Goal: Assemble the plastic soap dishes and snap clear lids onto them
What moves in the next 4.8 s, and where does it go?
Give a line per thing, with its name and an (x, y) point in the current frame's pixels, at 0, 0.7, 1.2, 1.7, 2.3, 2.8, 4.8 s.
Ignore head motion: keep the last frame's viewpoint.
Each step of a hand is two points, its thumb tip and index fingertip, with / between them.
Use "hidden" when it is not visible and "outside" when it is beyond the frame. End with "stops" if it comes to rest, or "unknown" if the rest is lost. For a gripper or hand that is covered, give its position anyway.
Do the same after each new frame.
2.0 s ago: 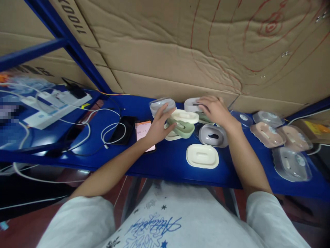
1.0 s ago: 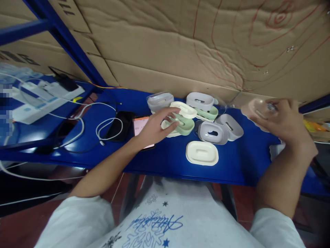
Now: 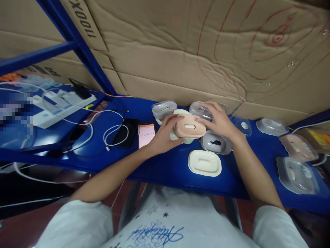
pink slotted soap tray: (190, 127) (187, 124) (223, 118) (230, 130) (230, 134) (229, 136) (257, 145)
cream soap dish base: hidden (184, 133) (196, 139) (196, 138) (194, 137) (194, 137) (199, 142)
cream soap dish base: (205, 163) (205, 163) (205, 163) (205, 163) (205, 163) (205, 163) (190, 162)
left hand: (186, 139)/(184, 118) (185, 137)/(181, 113) (185, 142)/(192, 136) (187, 144)/(188, 143) (186, 141)/(187, 139) (185, 141)/(187, 140) (183, 174)/(188, 167)
right hand: (198, 120)/(198, 106) (191, 128)/(182, 124) (227, 128)/(221, 118) (228, 135)/(219, 131) (219, 136)/(214, 133) (220, 136)/(216, 131) unknown

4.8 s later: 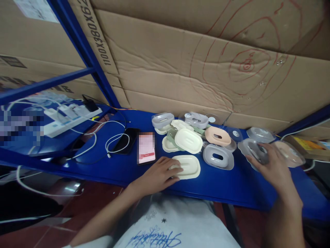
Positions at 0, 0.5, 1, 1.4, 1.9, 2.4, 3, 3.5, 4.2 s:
grey slotted soap tray: hidden (203, 139) (187, 138) (177, 121) (177, 121) (181, 126) (182, 125) (184, 123) (200, 113)
clear plastic lid: hidden (205, 136) (215, 138) (203, 130) (204, 125) hidden hidden hidden (201, 134)
cream soap dish base: hidden hidden hidden hidden hidden hidden hidden (177, 131) (175, 120)
left hand: (179, 178)/(184, 172) (192, 153)/(190, 121) (186, 148)/(183, 123) (171, 122)/(165, 111) (169, 122)/(164, 112) (177, 131)/(172, 116) (179, 133)/(173, 116) (181, 136)/(173, 115) (174, 126)/(167, 112)

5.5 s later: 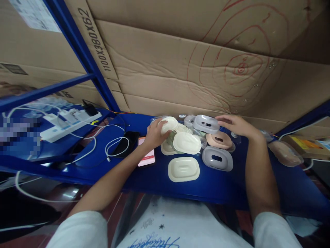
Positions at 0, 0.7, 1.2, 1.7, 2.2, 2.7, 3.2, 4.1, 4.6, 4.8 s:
cream soap dish base: (168, 125) (171, 126) (167, 125) (166, 125) (167, 126) (159, 126) stops
pink slotted soap tray: (285, 154) (285, 154) (285, 154) (242, 146) (208, 139) (181, 134) (174, 126) (183, 129) stops
clear plastic lid: (286, 151) (286, 151) (286, 151) (244, 138) (215, 130) (195, 124) (197, 124) hidden hidden hidden
left hand: (169, 131)/(167, 123) (171, 134)/(171, 126) (171, 132)/(171, 126) (172, 133)/(172, 128) (176, 135)/(174, 122) (180, 145)/(172, 118) (173, 131)/(164, 115) (179, 144)/(171, 116) stops

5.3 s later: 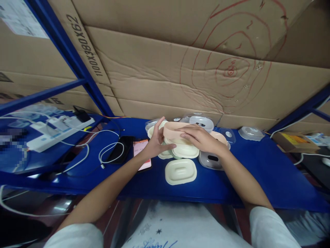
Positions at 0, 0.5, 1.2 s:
pink slotted soap tray: (178, 132) (195, 120) (229, 129)
cream soap dish base: (172, 140) (174, 132) (162, 128)
left hand: (176, 147)/(164, 117) (172, 137)/(167, 124) (162, 127)/(155, 123)
right hand: (182, 136)/(173, 132) (204, 124)/(196, 120) (229, 131)/(226, 129)

